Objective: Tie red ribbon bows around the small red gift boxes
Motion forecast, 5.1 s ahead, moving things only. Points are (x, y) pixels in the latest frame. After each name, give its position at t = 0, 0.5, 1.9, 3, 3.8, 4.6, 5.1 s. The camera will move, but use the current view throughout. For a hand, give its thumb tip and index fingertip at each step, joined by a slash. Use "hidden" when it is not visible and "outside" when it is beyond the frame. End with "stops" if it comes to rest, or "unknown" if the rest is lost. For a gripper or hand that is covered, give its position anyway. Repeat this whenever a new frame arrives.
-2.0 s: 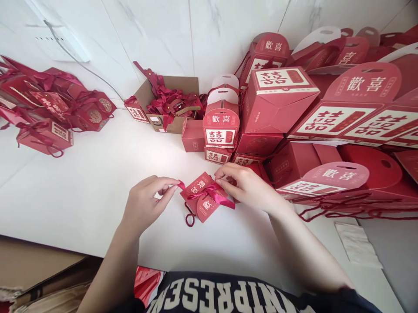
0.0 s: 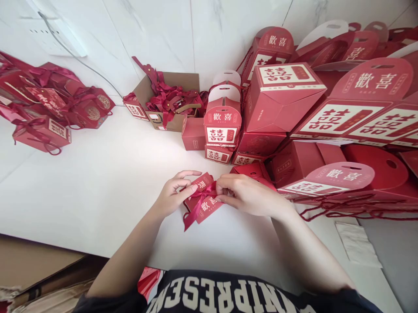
small red gift box with gold characters: (203, 198) (203, 198) (197, 190) (192, 191) (194, 194) (194, 195) (197, 198)
red satin ribbon bow: (203, 194) (201, 195) (199, 186) (195, 185) (196, 189) (194, 191) (197, 193)
left hand: (196, 185)/(192, 200) (195, 188)/(190, 205) (186, 178)/(179, 194) (191, 181)/(188, 188) (182, 190)/(177, 178) (172, 199)/(173, 216) (176, 205)/(169, 216)
right hand: (220, 198)/(225, 200) (212, 188)/(215, 191) (213, 181)/(217, 193) (219, 189)/(221, 200) (222, 183)/(217, 183) (204, 187)/(208, 197) (205, 184)/(212, 197)

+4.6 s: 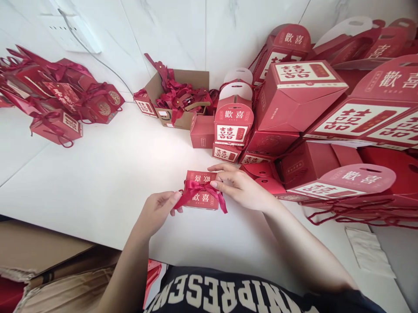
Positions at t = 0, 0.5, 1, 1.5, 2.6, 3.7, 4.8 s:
red satin ribbon bow: (201, 187) (205, 189) (205, 189) (204, 190) (207, 180) (201, 189) (199, 182)
left hand: (180, 194)/(179, 211) (183, 200)/(175, 211) (182, 212)/(175, 212) (196, 193)/(191, 196) (202, 175)/(189, 185) (207, 195)/(192, 196) (194, 176)/(177, 185)
right hand: (213, 183)/(215, 194) (213, 180)/(219, 194) (214, 174)/(218, 189) (222, 184)/(227, 189) (219, 182)/(222, 184) (209, 222)/(212, 226) (211, 180)/(220, 194)

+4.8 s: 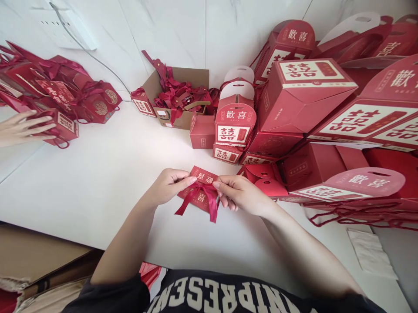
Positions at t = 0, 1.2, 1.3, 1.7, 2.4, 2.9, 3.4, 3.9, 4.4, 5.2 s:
left hand: (195, 179)/(177, 187) (190, 171)/(179, 185) (190, 172)/(178, 185) (194, 174)/(177, 185) (189, 192)/(190, 189) (183, 193)/(176, 209) (179, 188)/(177, 202) (175, 172)/(172, 167) (203, 180)/(202, 180) (184, 177)/(187, 173)
right hand: (212, 183)/(221, 197) (210, 195)/(220, 205) (212, 194)/(223, 206) (217, 208)/(228, 217) (208, 180)/(217, 188) (209, 180)/(218, 190) (209, 176)/(220, 185) (210, 174)/(222, 183) (213, 174)/(221, 179) (227, 174)/(228, 180)

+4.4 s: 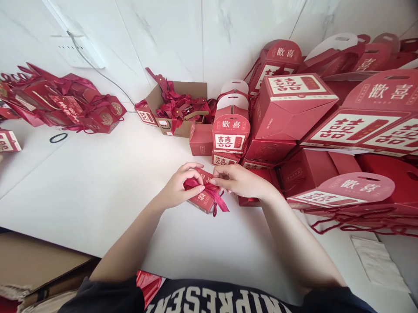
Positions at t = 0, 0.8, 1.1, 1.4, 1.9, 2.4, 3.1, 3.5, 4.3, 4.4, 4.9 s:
small red gift box with gold characters: (204, 190) (201, 198) (203, 192) (203, 197) (203, 189) (205, 188) (202, 189) (203, 189) (200, 194) (199, 190) (193, 183)
red satin ribbon bow: (206, 187) (200, 194) (196, 194) (200, 194) (204, 187) (203, 186) (203, 185) (201, 185) (194, 184) (194, 181) (188, 176)
left hand: (202, 187)/(202, 187) (184, 184)/(187, 180) (188, 196)/(186, 196) (189, 187)/(186, 195) (201, 190)/(186, 193) (198, 185)/(185, 191) (200, 184)/(193, 189) (194, 188)/(188, 175) (202, 183)/(199, 169) (198, 179)/(193, 161) (198, 189)/(190, 164)
right hand: (212, 181)/(219, 186) (225, 181)/(226, 187) (194, 225)/(196, 226) (181, 228)/(177, 220) (212, 226)/(202, 226) (191, 228)/(181, 212) (224, 211)/(216, 211) (224, 194)/(231, 197) (217, 228)/(223, 229) (219, 246)/(226, 245) (232, 223)/(229, 216)

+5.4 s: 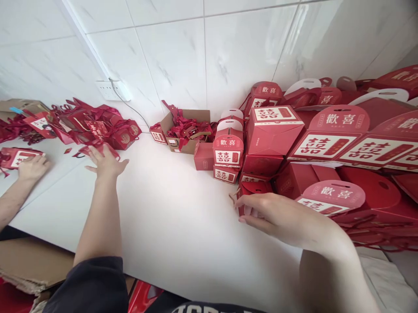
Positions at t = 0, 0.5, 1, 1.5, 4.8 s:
small red gift box with gold characters: (158, 170) (111, 146) stops
red satin ribbon bow: (153, 165) (104, 142) stops
small red gift box with tan rope handle: (253, 192) (253, 192) (230, 203) (219, 182) (219, 182)
right hand: (244, 217)/(240, 214) (293, 197)/(282, 188) (282, 197)/(276, 196) (269, 199)/(266, 198) unknown

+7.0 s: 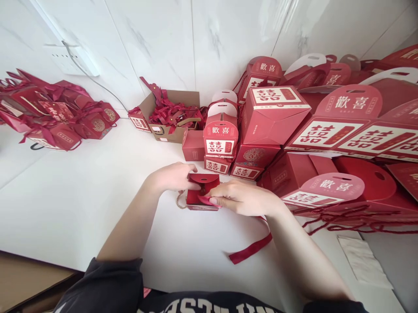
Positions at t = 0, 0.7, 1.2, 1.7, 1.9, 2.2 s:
small red gift box with tan rope handle: (202, 192) (198, 183) (200, 185) stops
long red satin ribbon: (265, 240) (261, 223) stops
left hand: (199, 187)/(197, 183) (199, 166)/(185, 182) (199, 173)/(207, 175) (198, 177)/(207, 181) (200, 177)/(208, 180) (201, 178)/(209, 179)
right hand: (212, 200)/(221, 211) (222, 178)/(227, 195) (212, 183)/(218, 199) (211, 182)/(215, 198) (214, 180)/(217, 196) (215, 180)/(220, 196)

